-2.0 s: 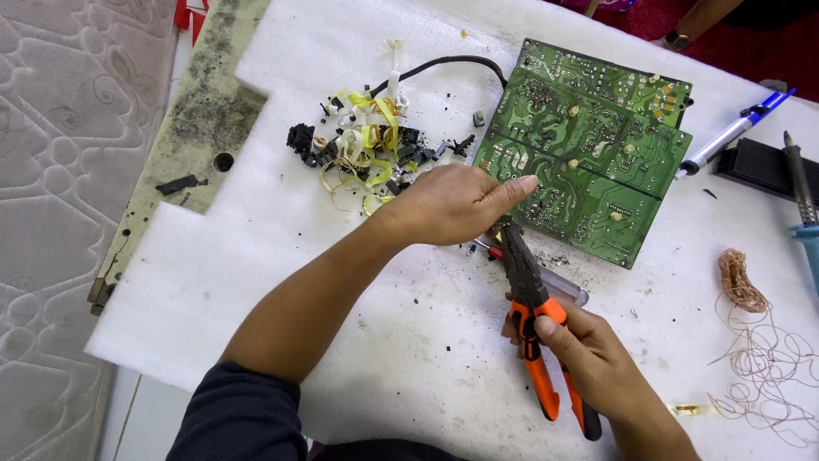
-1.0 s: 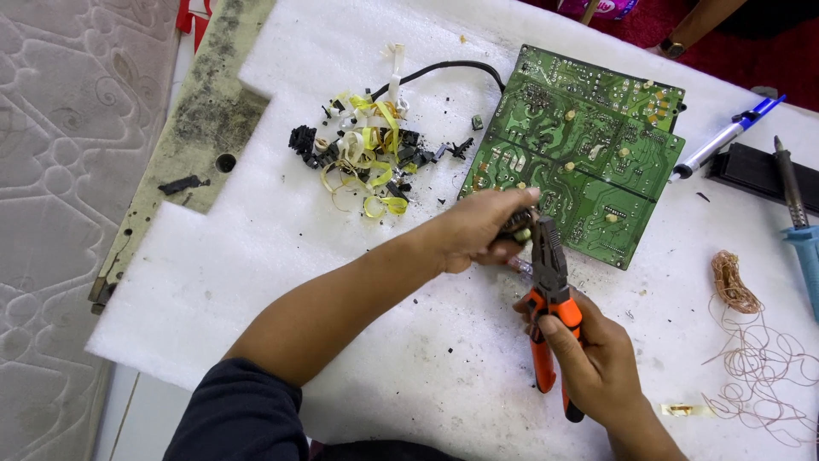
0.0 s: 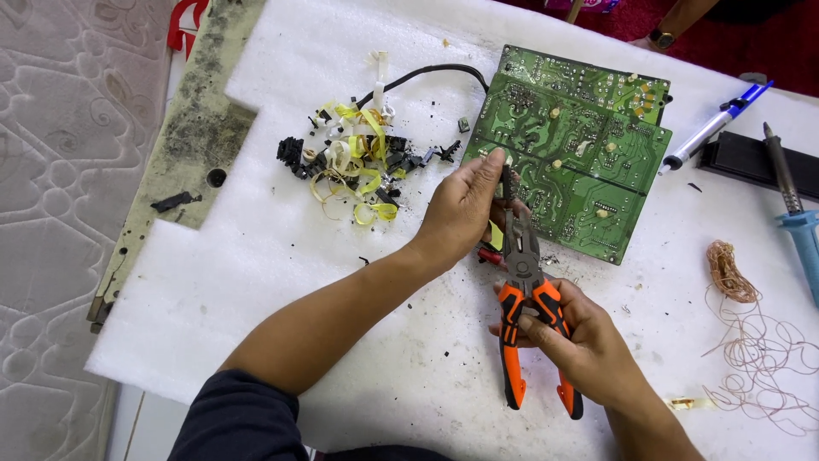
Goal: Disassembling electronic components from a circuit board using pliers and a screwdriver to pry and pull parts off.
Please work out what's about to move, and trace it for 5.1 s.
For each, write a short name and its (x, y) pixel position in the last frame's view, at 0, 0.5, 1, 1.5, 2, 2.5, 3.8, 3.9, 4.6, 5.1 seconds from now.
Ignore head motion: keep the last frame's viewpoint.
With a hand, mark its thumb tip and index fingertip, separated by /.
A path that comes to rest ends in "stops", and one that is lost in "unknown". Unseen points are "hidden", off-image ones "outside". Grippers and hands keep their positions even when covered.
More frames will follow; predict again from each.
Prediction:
orange and black pliers: (530, 301) (528, 306) (533, 313) (526, 330) (531, 324) (528, 324) (630, 278) (672, 275) (641, 266) (520, 298)
small black transformer with copper coil: (508, 183) (512, 195) (517, 201) (498, 199) (509, 207) hidden (492, 181) (494, 178) (480, 165) (486, 176)
left hand: (500, 153)/(518, 182) (493, 166)/(527, 188) (500, 176)/(528, 191) (500, 161)/(529, 202) (507, 177)/(536, 196) (513, 190)/(531, 198) (490, 169)/(515, 173) (492, 170)/(515, 165) (474, 123)/(487, 162) (485, 138)/(474, 170)
right hand: (523, 319)/(515, 288) (520, 325)/(507, 291) (523, 330)/(507, 302) (520, 344)/(488, 318) (526, 333)/(493, 312) (523, 340)/(509, 328) (616, 302)/(623, 276) (648, 287)/(681, 264) (608, 290)/(613, 251) (517, 334)/(505, 300)

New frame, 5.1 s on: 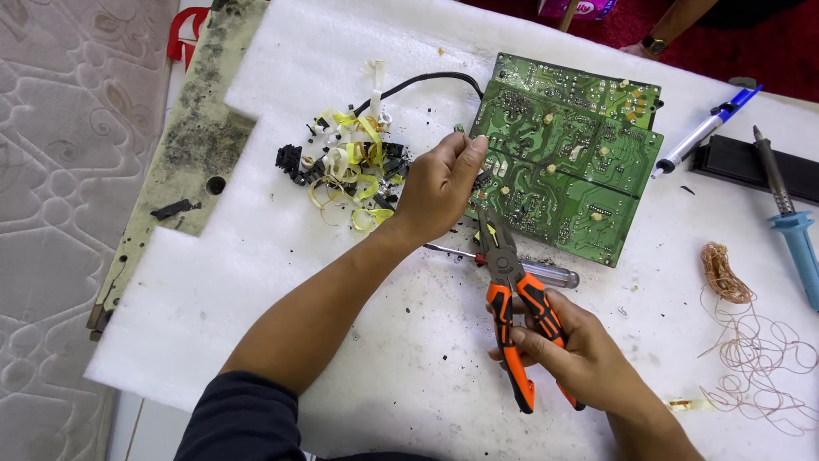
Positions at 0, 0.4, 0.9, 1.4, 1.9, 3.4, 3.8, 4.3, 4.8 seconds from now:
small black transformer with copper coil: (481, 181) hidden hidden hidden (494, 194) (502, 198) (503, 206) (491, 192) (494, 193)
left hand: (480, 144)/(470, 175) (489, 157)/(477, 182) (492, 166)/(480, 176) (487, 174)/(483, 196) (487, 166)/(500, 195) (492, 170)/(500, 199) (495, 170)/(515, 200) (485, 160)/(503, 194) (483, 164)/(494, 190)
right hand: (514, 337)/(503, 303) (508, 337)/(504, 318) (514, 341)/(503, 305) (512, 346)/(505, 320) (514, 331)/(513, 307) (508, 332)/(507, 321) (512, 328)/(505, 310) (516, 326)/(500, 289) (514, 328)/(501, 290)

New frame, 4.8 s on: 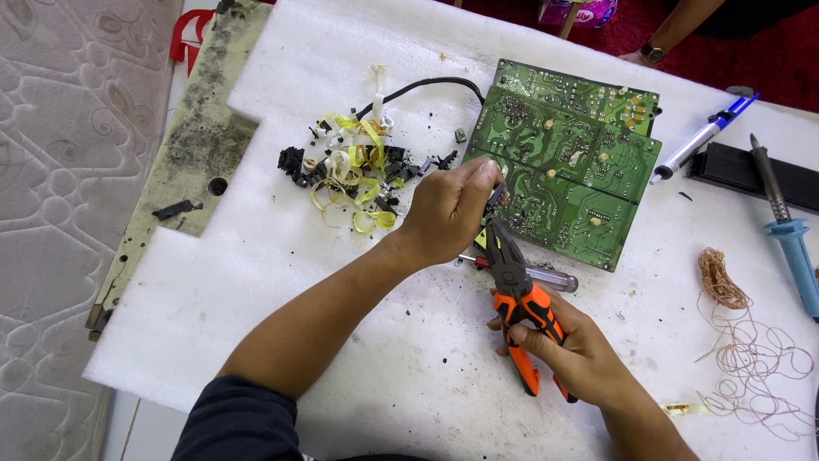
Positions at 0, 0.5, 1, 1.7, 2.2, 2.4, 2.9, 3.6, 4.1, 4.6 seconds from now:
small black transformer with copper coil: (495, 197) (491, 192) (489, 194) (497, 201) (503, 205) (509, 205) (512, 221) (504, 214) (490, 193) (486, 200)
left hand: (485, 169)/(495, 194) (484, 165)/(477, 199) (482, 163)/(471, 199) (494, 174)/(480, 207) (498, 179)/(482, 209) (502, 182)/(491, 211) (505, 185)/(516, 222) (496, 179)/(510, 204) (470, 163)/(500, 190) (485, 159)/(487, 198)
right hand: (514, 332)/(501, 294) (514, 324)/(509, 311) (513, 332)/(521, 316) (509, 338)/(509, 307) (517, 337)/(500, 312) (512, 326)/(497, 336) (507, 330)/(504, 339) (506, 327)/(501, 336) (509, 328)/(502, 317) (514, 326)/(512, 316)

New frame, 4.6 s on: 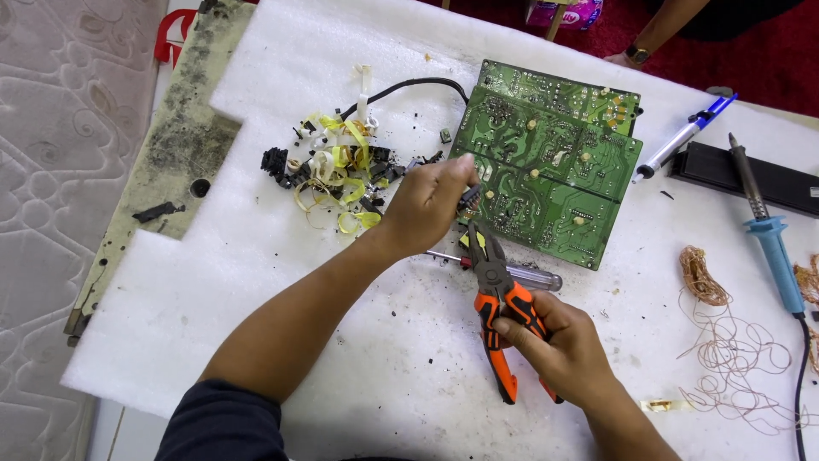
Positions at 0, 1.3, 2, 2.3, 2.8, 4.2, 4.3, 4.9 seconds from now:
orange and black pliers: (503, 305) (502, 327) (510, 322) (502, 320) (538, 309) (517, 320) (518, 323) (510, 316)
small black transformer with copper coil: (468, 200) hidden (493, 226) (474, 196) (464, 191) (489, 227) (488, 228) (476, 217)
left hand: (466, 159)/(470, 198) (499, 207)/(459, 234) (487, 184)/(505, 225) (469, 157)/(484, 196) (465, 152)/(476, 188) (480, 179)/(495, 229) (475, 179)/(497, 228) (467, 163)/(485, 220)
right hand: (499, 326)/(497, 316) (494, 329)/(476, 291) (496, 314)/(474, 318) (490, 334)/(479, 295) (523, 327)/(510, 291) (493, 333)/(498, 325) (494, 334)/(499, 322) (489, 333)/(499, 311)

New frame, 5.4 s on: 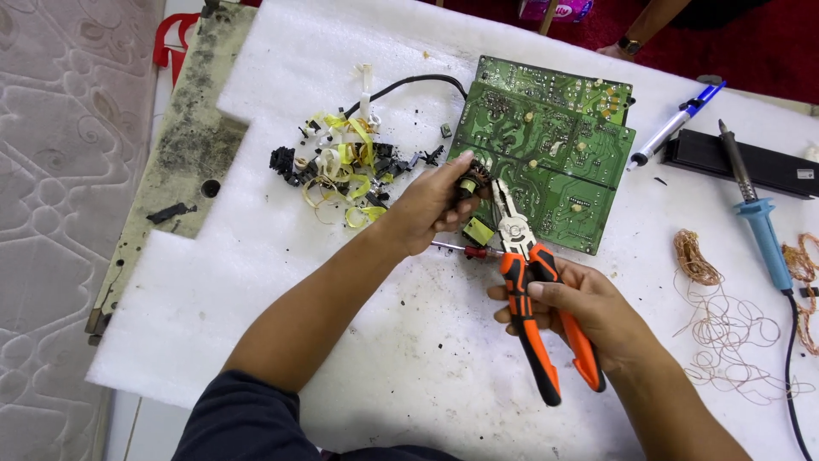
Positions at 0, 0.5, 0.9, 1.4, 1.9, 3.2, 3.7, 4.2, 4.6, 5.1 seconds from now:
orange and black pliers: (530, 271) (522, 239) (527, 236) (507, 261) (497, 267) (519, 262) (496, 278) stops
small black transformer with copper coil: (472, 181) (428, 110) (470, 139) (487, 151) (485, 164) (490, 158) (470, 186) (465, 189) (468, 193) (463, 188)
left hand: (473, 157)/(485, 196) (410, 98)/(448, 105) (462, 149)/(475, 126) (474, 154)/(490, 132) (469, 158)/(496, 149) (483, 177)/(497, 134) (465, 146)/(485, 196) (457, 153)/(479, 193) (472, 153)/(445, 204) (458, 149)/(443, 204)
right hand: (529, 291)/(509, 267) (532, 282)/(509, 237) (508, 269)/(514, 258) (510, 274)/(488, 266) (517, 268)/(484, 269) (537, 263)/(490, 265) (504, 286)/(474, 283) (513, 278)/(478, 288) (504, 290)/(483, 287) (507, 284)/(475, 288)

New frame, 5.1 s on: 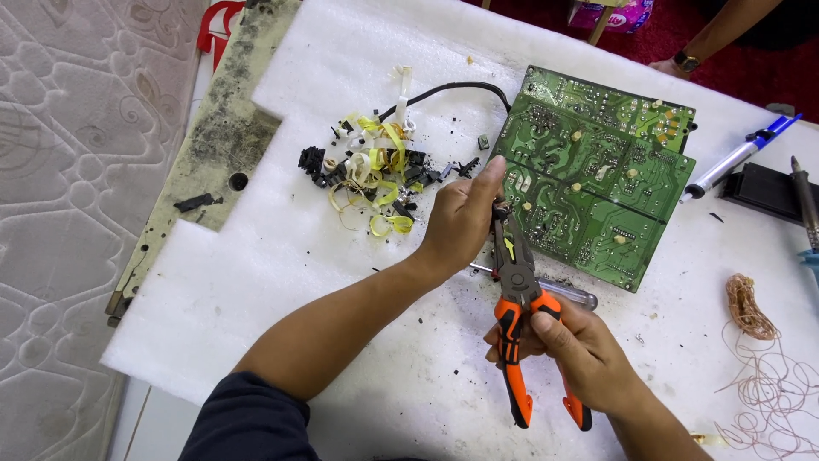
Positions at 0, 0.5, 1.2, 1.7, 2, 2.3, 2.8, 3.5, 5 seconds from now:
orange and black pliers: (527, 311) (530, 312) (557, 278) (570, 268) (580, 269) (584, 270) (585, 279) (581, 278) (520, 325)
small black transformer with copper coil: (500, 209) (502, 211) (492, 185) (525, 163) (529, 162) (532, 164) (536, 171) (538, 176) (523, 167)
screwdriver with clear and red handle: (544, 284) (544, 284) (544, 284) (544, 284) (544, 284) (544, 284) (544, 284) (544, 284) (528, 278)
left hand: (500, 166)/(476, 224) (489, 174)/(474, 225) (482, 154)/(494, 184) (511, 171)/(524, 146) (520, 182)/(523, 147) (523, 183)/(529, 153) (532, 191)/(535, 152) (534, 200)/(542, 155) (511, 161)/(533, 145)
right hand: (538, 317)/(501, 314) (548, 315)/(503, 322) (560, 328)/(538, 275) (570, 306)/(557, 279) (576, 311)/(567, 282) (595, 304)/(572, 260) (595, 298)/(568, 272) (580, 298)/(576, 306) (538, 299)/(536, 265)

